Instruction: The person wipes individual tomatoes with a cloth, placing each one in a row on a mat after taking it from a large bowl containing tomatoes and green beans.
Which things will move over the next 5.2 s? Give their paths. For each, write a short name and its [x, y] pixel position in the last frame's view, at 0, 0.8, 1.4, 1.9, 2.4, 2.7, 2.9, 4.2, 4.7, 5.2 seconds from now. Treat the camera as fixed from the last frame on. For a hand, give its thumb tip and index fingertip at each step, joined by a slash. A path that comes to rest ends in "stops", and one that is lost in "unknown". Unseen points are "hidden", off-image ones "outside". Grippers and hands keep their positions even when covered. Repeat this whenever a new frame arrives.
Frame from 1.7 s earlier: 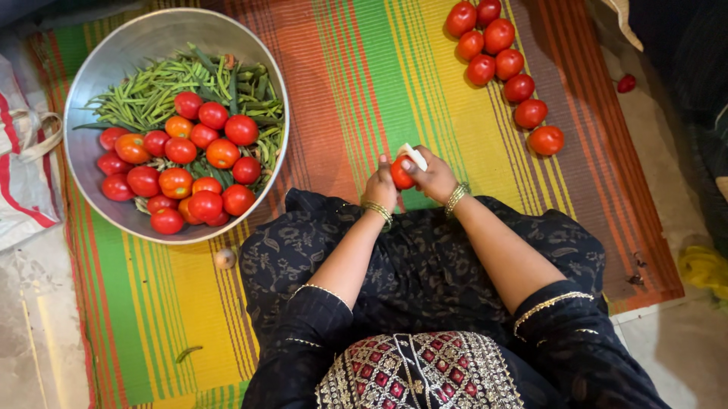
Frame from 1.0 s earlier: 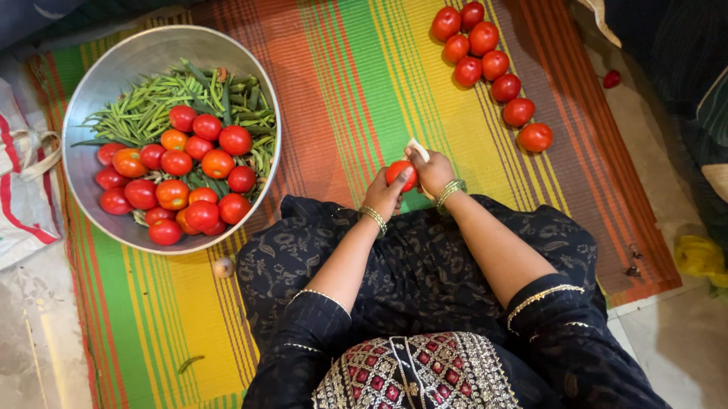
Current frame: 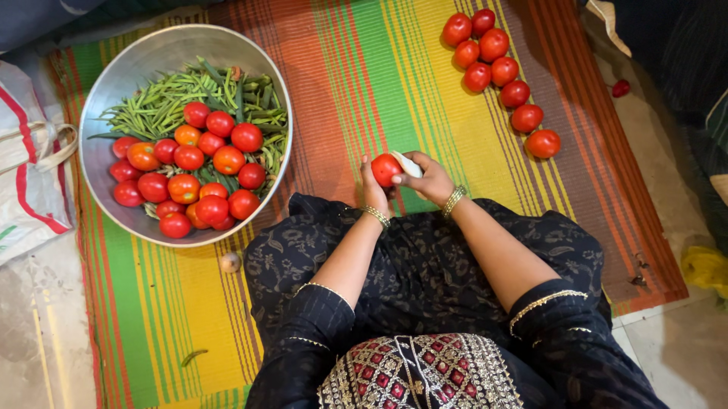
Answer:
white cloth: [407, 165] [427, 177] [483, 151] [479, 143] [476, 133] [474, 132] [475, 133] [463, 147] [454, 158] [431, 156]
red tomato: [386, 170] [407, 162] [483, 134] [487, 117] [489, 101] [487, 100] [487, 100] [482, 106] stops
red tomato: [212, 209] [212, 209] [212, 209] [212, 209] [212, 209] [212, 209] [212, 209] [212, 209] [207, 196] [202, 184]
left hand: [361, 157]/[386, 169] [387, 165]/[394, 171] [395, 166]/[400, 173] [399, 166]/[403, 174] [403, 165]/[407, 174] [403, 167]/[409, 176] [404, 167]/[410, 176] [325, 147]/[326, 144] [234, 171]/[204, 176] [218, 182]/[199, 176]
right hand: [395, 179]/[397, 161] [411, 164]/[414, 148] [480, 130]/[506, 133] [486, 122]/[502, 126] [484, 114]/[498, 110] [482, 117]/[493, 110] [482, 117]/[493, 110] [452, 151]/[462, 144] [440, 163]/[451, 156] [420, 161]/[431, 155]

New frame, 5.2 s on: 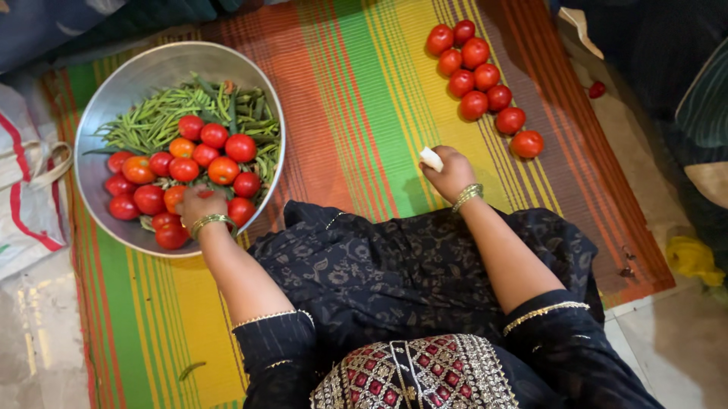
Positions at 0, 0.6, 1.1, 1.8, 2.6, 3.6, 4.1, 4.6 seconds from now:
white cloth: [431, 159] [424, 195] [430, 179] [437, 164] [427, 192] [435, 196] [435, 189] [433, 188]
red tomato: [205, 194] [411, 175] [416, 172] [418, 178] [411, 181] [418, 169] [417, 162] [408, 166]
left hand: [221, 193]/[202, 188] [417, 172]/[417, 160] [419, 171]/[413, 157] [438, 197]/[420, 156] [404, 164]/[402, 168] [429, 183]/[406, 156] [428, 181]/[408, 148] [426, 180]/[400, 146]
right hand: [420, 165]/[431, 158] [426, 150]/[406, 162] [419, 152]/[412, 161] [426, 155]/[419, 158] [412, 159]/[405, 169] [428, 145]/[418, 161] [429, 143]/[419, 154] [420, 153]/[415, 161]

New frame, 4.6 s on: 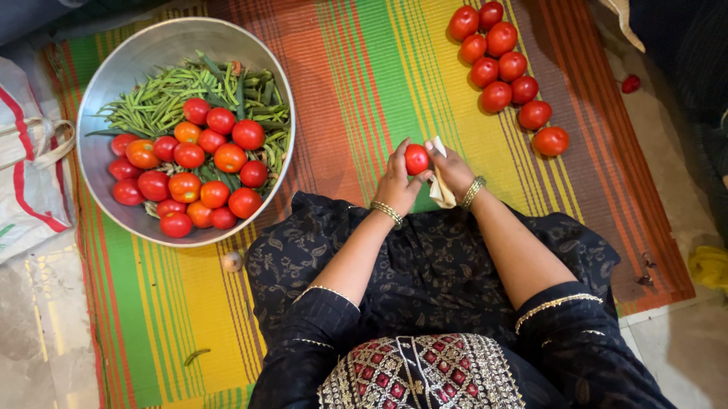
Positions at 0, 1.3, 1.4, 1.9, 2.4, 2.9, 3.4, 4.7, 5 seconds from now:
white cloth: [439, 182] [493, 156] [492, 155] [493, 153] [491, 152] [491, 151] [460, 169] [436, 193] [434, 191]
red tomato: [415, 159] [505, 130] [505, 129] [507, 125] stops
orange-red tomato: [230, 159] [230, 159] [230, 159] [230, 159] [230, 159] [230, 159] [230, 159] [228, 152] [228, 137]
left hand: [433, 173]/[407, 137] [424, 173]/[429, 151] [425, 173]/[430, 152] [427, 173]/[431, 156] [427, 175]/[431, 159] [424, 176]/[430, 160] [391, 148]/[392, 134] [251, 151]/[209, 146] [252, 134]/[212, 126]
right hand: [427, 145]/[421, 153] [510, 120]/[523, 134] [513, 120]/[527, 130] [520, 127]/[527, 126] [513, 130]/[523, 124] [515, 129]/[521, 126] [448, 141]/[443, 153] [412, 178]/[417, 190] [413, 174]/[418, 182]

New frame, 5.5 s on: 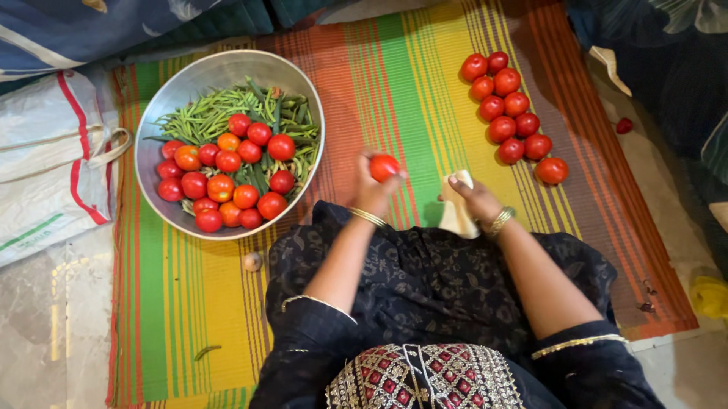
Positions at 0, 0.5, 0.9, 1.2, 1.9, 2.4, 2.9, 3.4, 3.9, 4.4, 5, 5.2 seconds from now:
white cloth: [458, 206] [445, 226] [443, 200] [450, 204] [453, 205] [444, 206] [440, 184] [455, 204] [521, 179] [523, 184] [516, 187] [515, 189]
orange-red tomato: [383, 168] [434, 204] [430, 192] [439, 190] [437, 186] [426, 187] [426, 193] [438, 192] [530, 165] stops
left hand: [404, 175]/[380, 156] [444, 216]/[429, 187] [445, 207]/[421, 176] [449, 202]/[435, 173] [425, 187]/[429, 174] [407, 183]/[414, 187] [415, 182]/[416, 192] [418, 188]/[424, 194] [440, 193]/[443, 190] stops
right hand: [451, 179]/[445, 187] [432, 180]/[416, 192] [433, 181]/[426, 182] [446, 170]/[436, 180] [448, 169]/[443, 182] [435, 175]/[426, 179] [428, 185]/[430, 184] [435, 211]/[433, 180] [511, 170]/[547, 169] [523, 178]/[548, 173] stops

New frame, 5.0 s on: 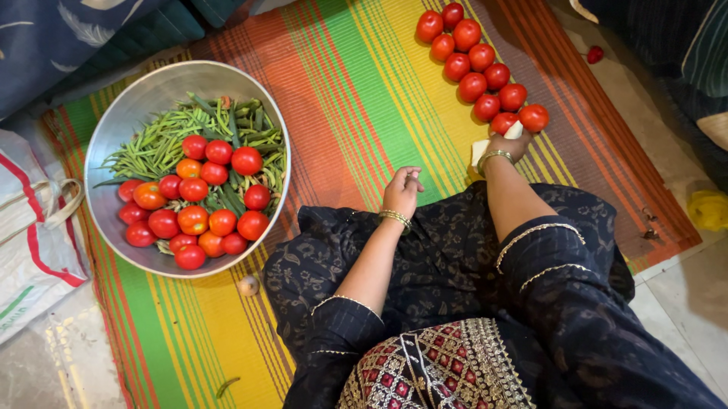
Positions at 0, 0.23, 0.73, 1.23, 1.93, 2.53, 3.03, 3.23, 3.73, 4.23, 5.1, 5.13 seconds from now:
white cloth: [493, 144] [491, 147] [466, 155] [423, 181] [410, 187] [405, 186] [401, 186] [408, 185] [404, 194] [403, 181] [410, 189] [409, 189]
orange-red tomato: [504, 123] [505, 125] [491, 138] stops
red tomato: [247, 160] [247, 160] [247, 160] [247, 160] [222, 166] [215, 166] [328, 184] [388, 187] [382, 191] [387, 184] [390, 171] [389, 171]
left hand: [415, 174]/[419, 171] [413, 174]/[418, 172] [398, 171]/[401, 167] [205, 166]/[198, 165] [240, 158]/[206, 162] [232, 159]/[196, 162] [276, 159]/[258, 147] [321, 159]/[308, 141] [397, 188]/[389, 191] [369, 166]/[391, 176] [374, 161]/[385, 176] [371, 159]/[385, 174]
right hand: [496, 132]/[528, 121] [497, 129]/[526, 127] [477, 128]/[491, 126] [419, 160]/[426, 153] [404, 169]/[411, 156] [397, 168]/[407, 153] [398, 161]/[402, 154] [396, 165]/[401, 158] [384, 168]/[383, 170] [384, 166]/[384, 168] [403, 148]/[399, 167] [403, 148]/[398, 168]

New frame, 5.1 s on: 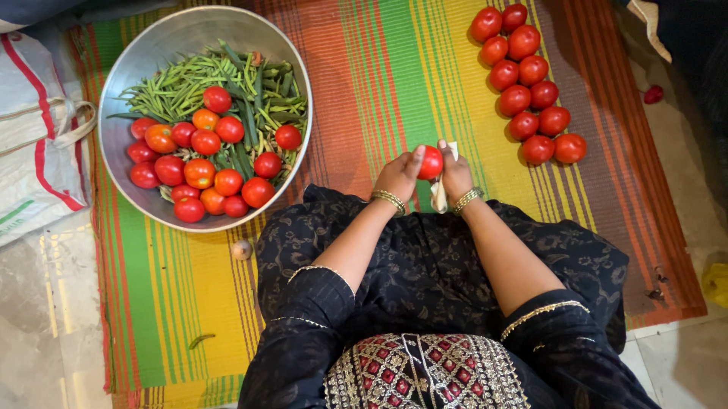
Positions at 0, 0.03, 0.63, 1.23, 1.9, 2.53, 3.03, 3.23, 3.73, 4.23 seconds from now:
white cloth: [441, 185] [440, 185] [441, 184] [445, 183] [448, 178] [458, 158] [529, 29] [519, 23] [527, 25] [529, 76]
red tomato: [429, 162] [428, 162] [429, 161] [429, 160] [437, 156] [449, 129] hidden hidden hidden hidden
left hand: [419, 148]/[420, 166] [416, 146]/[420, 165] [417, 145]/[419, 177] [438, 165]/[422, 182] [439, 162]/[421, 167] [430, 148]/[430, 142] [403, 189]/[407, 160] [402, 191]/[407, 159] [407, 188]/[408, 156] [408, 186]/[410, 154]
right hand: [445, 142]/[434, 161] [445, 142]/[433, 162] [441, 143]/[434, 151] [450, 139]/[442, 156] [453, 136]/[446, 144] [442, 139]/[466, 113] [504, 47]/[541, 15] [498, 46]/[534, 12] [505, 35]/[542, 2] [514, 56]/[522, 42]

